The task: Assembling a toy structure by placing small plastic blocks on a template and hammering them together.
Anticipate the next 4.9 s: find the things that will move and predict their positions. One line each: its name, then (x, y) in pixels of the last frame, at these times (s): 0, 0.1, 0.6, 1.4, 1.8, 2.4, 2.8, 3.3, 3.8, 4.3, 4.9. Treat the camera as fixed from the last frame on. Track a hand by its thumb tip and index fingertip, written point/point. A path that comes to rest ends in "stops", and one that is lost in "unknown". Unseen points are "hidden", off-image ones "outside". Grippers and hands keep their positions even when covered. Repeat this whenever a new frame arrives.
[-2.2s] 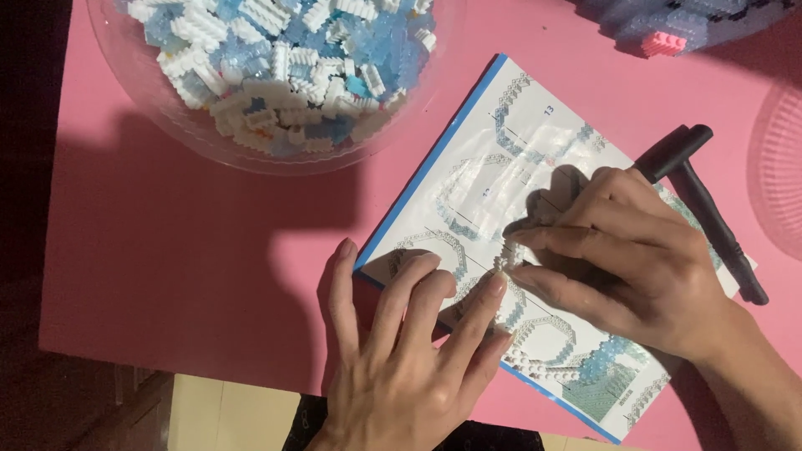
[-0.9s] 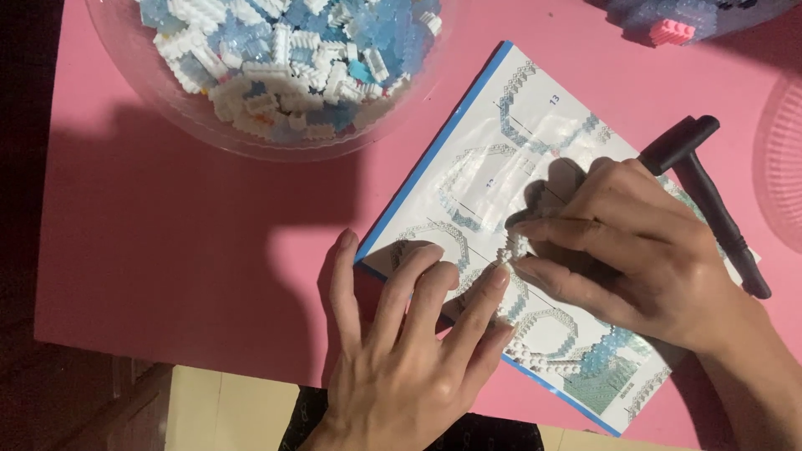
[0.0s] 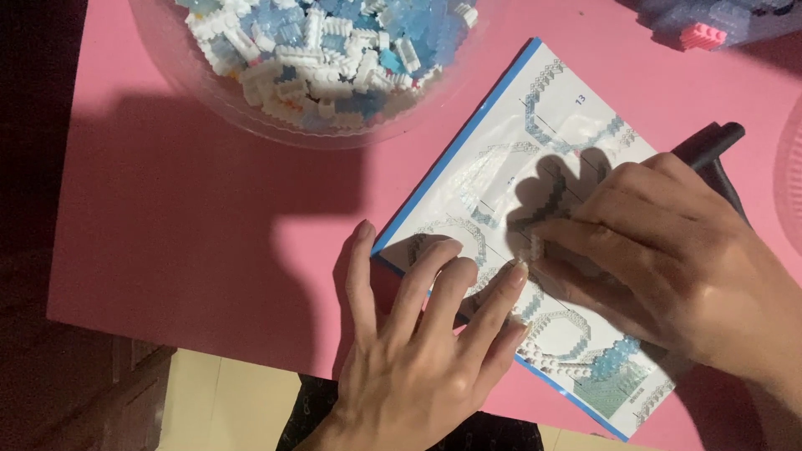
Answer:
long white block: (536, 248) (535, 247) (535, 245) (557, 281) (557, 283) (554, 267) (542, 249) (538, 246) (540, 248) (541, 251) (542, 264)
left hand: (519, 330)/(508, 275) (520, 330)/(507, 280) (519, 329)/(506, 279) (521, 325)/(529, 272) (521, 331)/(526, 274) (520, 333)/(521, 277) (522, 331)/(517, 281) (520, 326)/(516, 276) (519, 327)/(515, 277) (520, 330)/(506, 292) (517, 332)/(516, 279)
right hand: (542, 272)/(550, 228) (543, 272)/(554, 233) (550, 277)/(558, 231) (564, 308)/(587, 267) (553, 306)/(589, 255) (562, 284)/(588, 246) (545, 275)/(561, 231) (541, 271)/(562, 229) (545, 278)/(569, 233) (537, 275)/(575, 230) (556, 310)/(594, 296)

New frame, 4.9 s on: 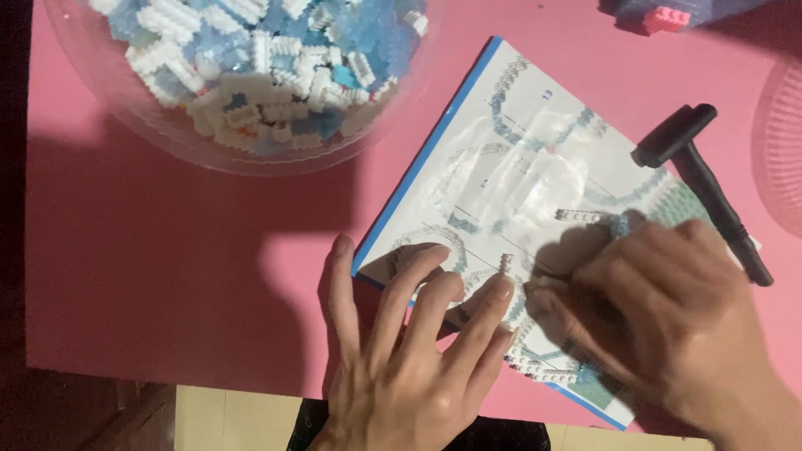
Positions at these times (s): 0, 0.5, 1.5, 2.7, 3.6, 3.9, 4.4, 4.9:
small black toy hammer: (703, 184) (703, 184) (703, 184) (703, 184) (703, 184) (703, 184) (703, 184) (743, 209)
right hand: (544, 310)/(581, 292) (602, 324)/(570, 285) (535, 286)/(541, 234) (530, 280)/(538, 231) (538, 283)/(543, 230) (543, 290)/(545, 236) (675, 252)/(746, 196) (794, 308)/outside

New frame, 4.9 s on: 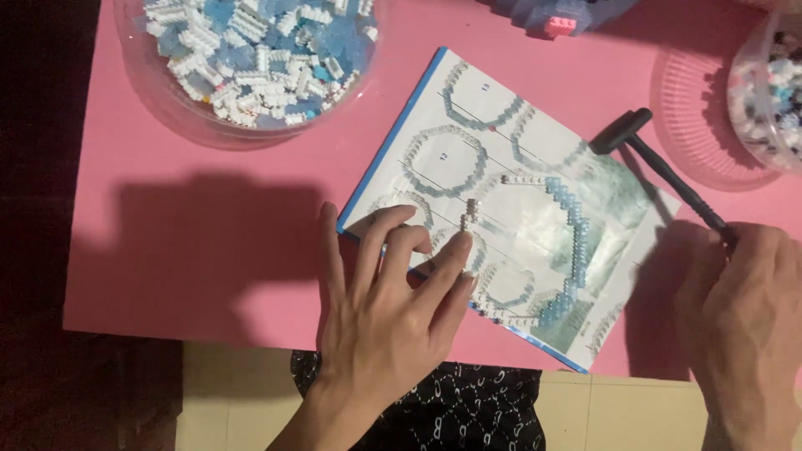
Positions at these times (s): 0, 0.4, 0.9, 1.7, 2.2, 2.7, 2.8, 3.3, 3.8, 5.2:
small black toy hammer: (665, 172) (529, 261) (547, 257) (545, 247) (615, 207) (596, 111) stops
partial ring of white and blue blocks: (576, 257) (576, 257) (576, 257) (576, 257) (576, 257) (567, 249) (566, 251) (546, 324) (546, 324) (476, 222)
left hand: (470, 283)/(460, 241) (472, 283)/(459, 243) (468, 285)/(458, 242) (471, 280)/(458, 240) (470, 278)/(460, 221) (459, 279)/(465, 205) (467, 280)/(468, 205) (467, 289)/(471, 223) (446, 293)/(406, 270) (452, 268)/(409, 202)
right hand: (719, 248)/(732, 258) (612, 317)/(605, 335) (607, 325)/(607, 350) (617, 314)/(618, 337) (693, 315)/(677, 317) (702, 276)/(707, 260) (688, 273)/(703, 260) (406, 127)/(412, 103) (414, 74)/(419, 51) (503, 259)/(517, 223)

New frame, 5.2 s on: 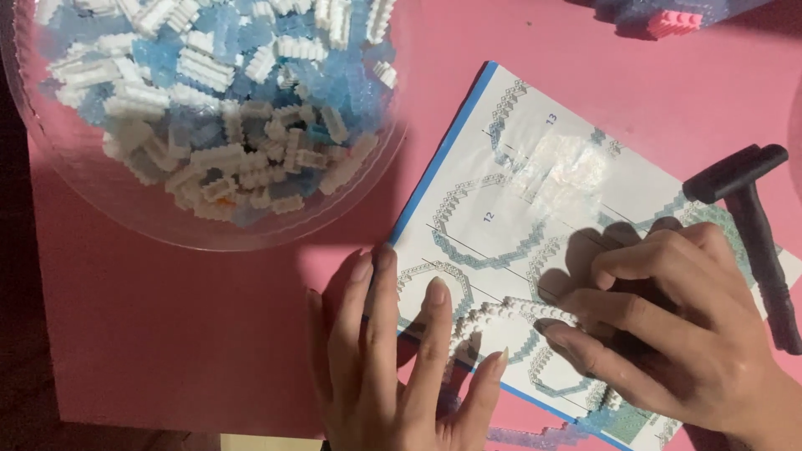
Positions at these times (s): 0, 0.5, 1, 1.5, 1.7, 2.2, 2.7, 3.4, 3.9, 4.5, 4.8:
partial ring of white and blue blocks: (526, 313) (603, 414) (492, 347) (617, 404) stops
short white block: hidden hidden hidden hidden hidden (245, 162) (528, 239) (521, 327) (543, 317) (533, 322) (528, 325)
left hand: (494, 363)/(440, 285) (507, 385)/(461, 318) (471, 370)/(425, 353) (516, 411)/(484, 337) (512, 411)/(487, 346) (516, 421)/(487, 348) (490, 407)/(476, 349) (508, 388)/(464, 305) (504, 361)/(509, 290) (497, 358)/(482, 291) (502, 362)/(492, 292)
right hand: (557, 345)/(578, 304) (573, 350)/(537, 306) (468, 333)/(469, 304) (307, 168)/(256, 104) (249, 147)/(231, 113) (257, 135)/(254, 115) (582, 285)/(551, 227) (546, 353)/(547, 299) (563, 359)/(549, 301) (547, 351)/(548, 305) (546, 359)/(541, 305)

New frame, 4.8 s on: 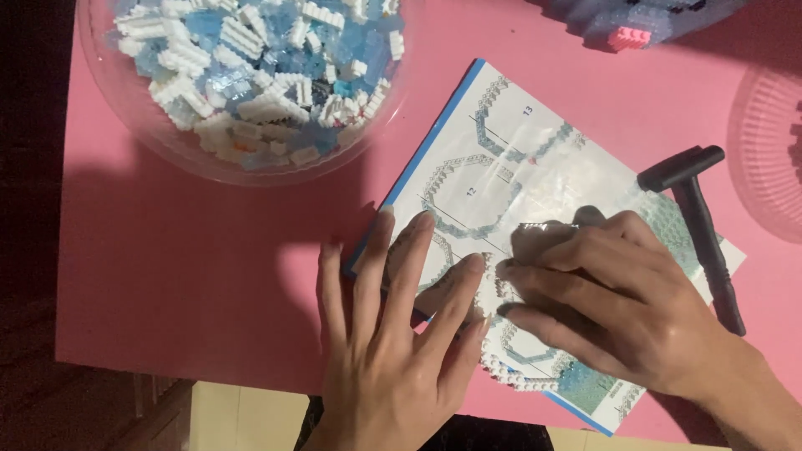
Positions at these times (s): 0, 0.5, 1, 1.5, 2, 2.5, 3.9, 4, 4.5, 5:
small black toy hammer: (699, 225) (699, 225) (699, 225) (699, 225) (699, 225) (699, 225) (588, 314) (616, 319) (650, 317) (701, 271)
short white block: (504, 288) (515, 254) (503, 256) stops
left hand: (479, 324)/(473, 256) (483, 325)/(476, 258) (482, 324)/(478, 258) (484, 325)/(480, 258) (483, 322)/(481, 258) (486, 323)/(481, 268) (499, 346)/(471, 289) (498, 349)/(469, 291) (494, 342)/(468, 288) (482, 339)/(471, 291)
right hand: (519, 323)/(516, 270) (527, 285)/(535, 238) (512, 281)/(517, 240) (512, 281)/(517, 237) (511, 279)/(513, 235) (512, 279)/(516, 242) (620, 378)/(639, 377) (641, 369)/(659, 362) (669, 368)/(675, 371) (683, 339)/(690, 353)

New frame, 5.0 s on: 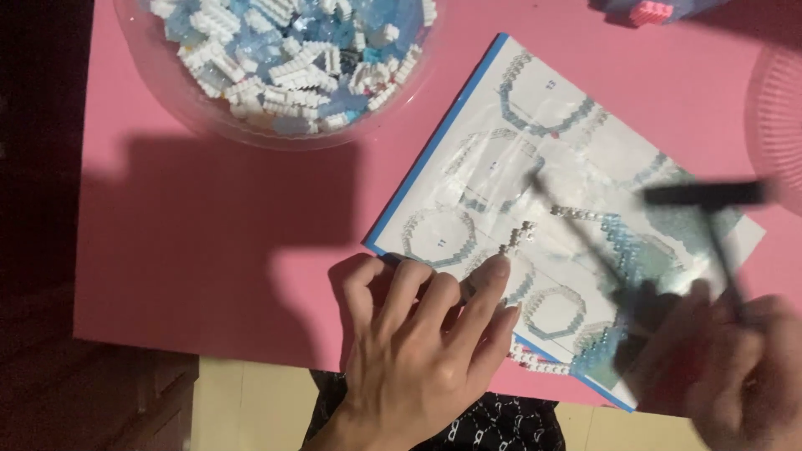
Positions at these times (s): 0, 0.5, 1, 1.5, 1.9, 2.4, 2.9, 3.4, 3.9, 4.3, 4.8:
small black toy hammer: (719, 248) (733, 195) (729, 203) stops
partial ring of white and blue blocks: (624, 282) (624, 282) (599, 269) (630, 333) stops
tiny white block: hidden hidden hidden hidden hidden hidden hidden outside (783, 190) (581, 273) (543, 255)
left hand: (507, 312)/(497, 263) (518, 311)/(489, 257) (516, 307)/(491, 249) (512, 322)/(487, 274) (504, 317)/(478, 265) (504, 319)/(486, 267) (516, 332)/(504, 273) (511, 326)/(501, 268) (520, 324)/(510, 264) (518, 324)/(531, 250) (509, 320)/(524, 250)
right hand: (701, 316)/(707, 330) (713, 275)/(719, 269) (568, 283)/(633, 204) (587, 255)/(596, 216) (718, 180)/(738, 142) outside outside outside (715, 299)/(692, 272) (578, 283)/(587, 259) (542, 287)/(563, 242)

